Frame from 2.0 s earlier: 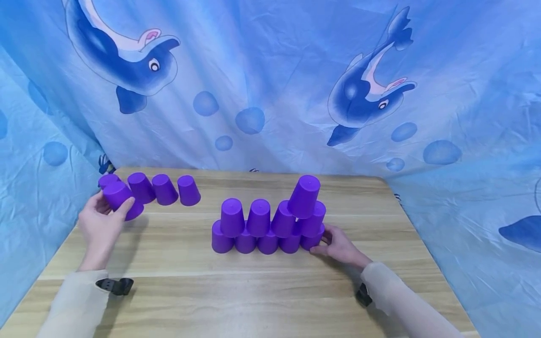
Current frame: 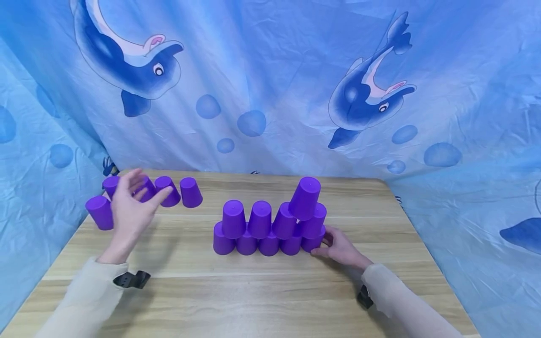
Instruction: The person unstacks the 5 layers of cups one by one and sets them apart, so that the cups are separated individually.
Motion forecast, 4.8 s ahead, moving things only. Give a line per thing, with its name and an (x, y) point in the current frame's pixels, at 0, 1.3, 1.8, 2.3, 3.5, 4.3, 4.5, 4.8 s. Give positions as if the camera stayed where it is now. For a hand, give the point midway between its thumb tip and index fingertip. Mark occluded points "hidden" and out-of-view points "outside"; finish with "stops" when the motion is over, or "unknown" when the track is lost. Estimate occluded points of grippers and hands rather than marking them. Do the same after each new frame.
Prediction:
purple plastic cup: (305, 198) (305, 198) (306, 196) (296, 192) (198, 183) (153, 211) (143, 213) (136, 214)
left hand: (147, 179) (295, 193) (305, 191) (297, 187) (190, 176) (140, 204) (129, 208) (121, 209)

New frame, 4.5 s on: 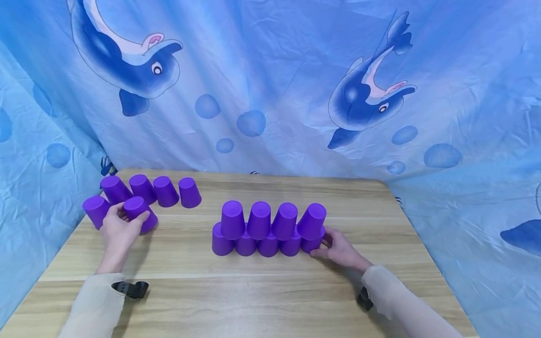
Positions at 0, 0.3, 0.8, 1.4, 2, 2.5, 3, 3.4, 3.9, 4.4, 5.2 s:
purple plastic cup: (140, 214) (133, 214) (129, 213) stops
purple plastic cup: (233, 219) (233, 219) (233, 219) (233, 219) (233, 219) (233, 219) (233, 219) (233, 219) (227, 215) (198, 208) (166, 212)
left hand: (127, 209) (119, 210) (116, 210) (116, 206) (125, 187) (190, 205) (223, 216) (231, 218) (223, 213) (194, 202) (157, 206)

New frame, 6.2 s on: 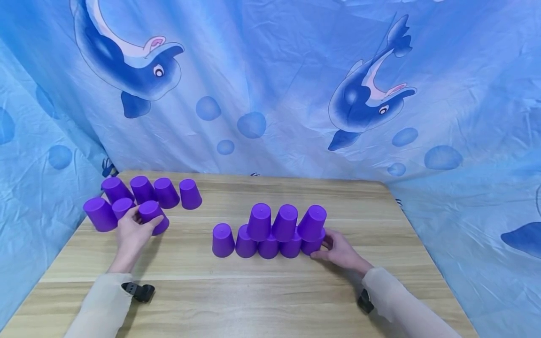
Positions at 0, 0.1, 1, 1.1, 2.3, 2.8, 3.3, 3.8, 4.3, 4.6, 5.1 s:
purple plastic cup: (260, 222) (260, 222) (260, 222) (260, 222) (260, 222) (260, 222) (260, 221) (259, 220) (236, 207) (225, 203) (205, 202)
left hand: (143, 213) (143, 213) (158, 198) (164, 198) (222, 210) (248, 217) (257, 219) (256, 218) (231, 205) (220, 201) (199, 199)

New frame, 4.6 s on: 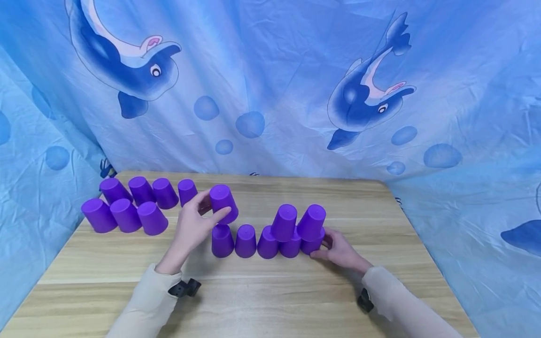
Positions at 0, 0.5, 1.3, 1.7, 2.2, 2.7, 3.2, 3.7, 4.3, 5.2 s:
purple plastic cup: (224, 204) (203, 202) (185, 214) stops
left hand: (218, 201) (197, 199) (174, 211) (169, 212) (167, 207) (170, 199) (173, 192) (227, 196) (272, 215) (282, 217)

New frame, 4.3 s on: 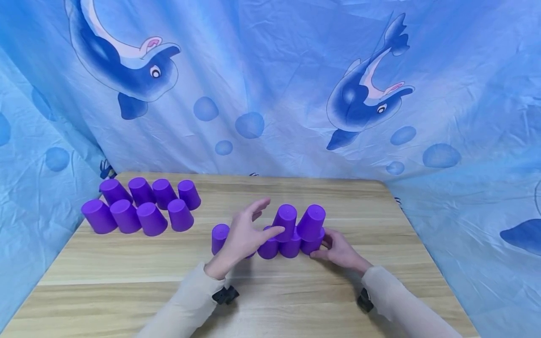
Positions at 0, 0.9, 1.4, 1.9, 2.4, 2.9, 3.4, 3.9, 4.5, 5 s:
purple plastic cup: (285, 223) (283, 221) (264, 214) (227, 200) (193, 198) (144, 200) (107, 213) (87, 226) (84, 240) (82, 240)
left hand: (272, 215) (282, 217) (260, 209) (218, 196) (183, 193) (131, 196) (93, 205) (74, 219) (67, 233) (66, 234)

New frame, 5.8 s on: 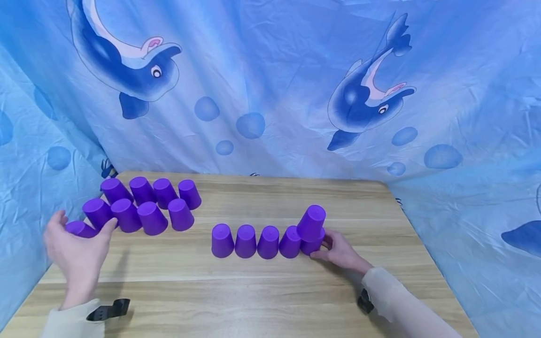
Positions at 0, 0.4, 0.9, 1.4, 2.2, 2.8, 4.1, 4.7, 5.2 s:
purple plastic cup: (311, 223) (311, 223) (311, 223) (311, 223) (312, 222) (306, 217) (202, 204) (164, 215) (136, 229)
left hand: (78, 215) (158, 202) (261, 209) (305, 216) (311, 219) (304, 214) (194, 200) (155, 211) (123, 223)

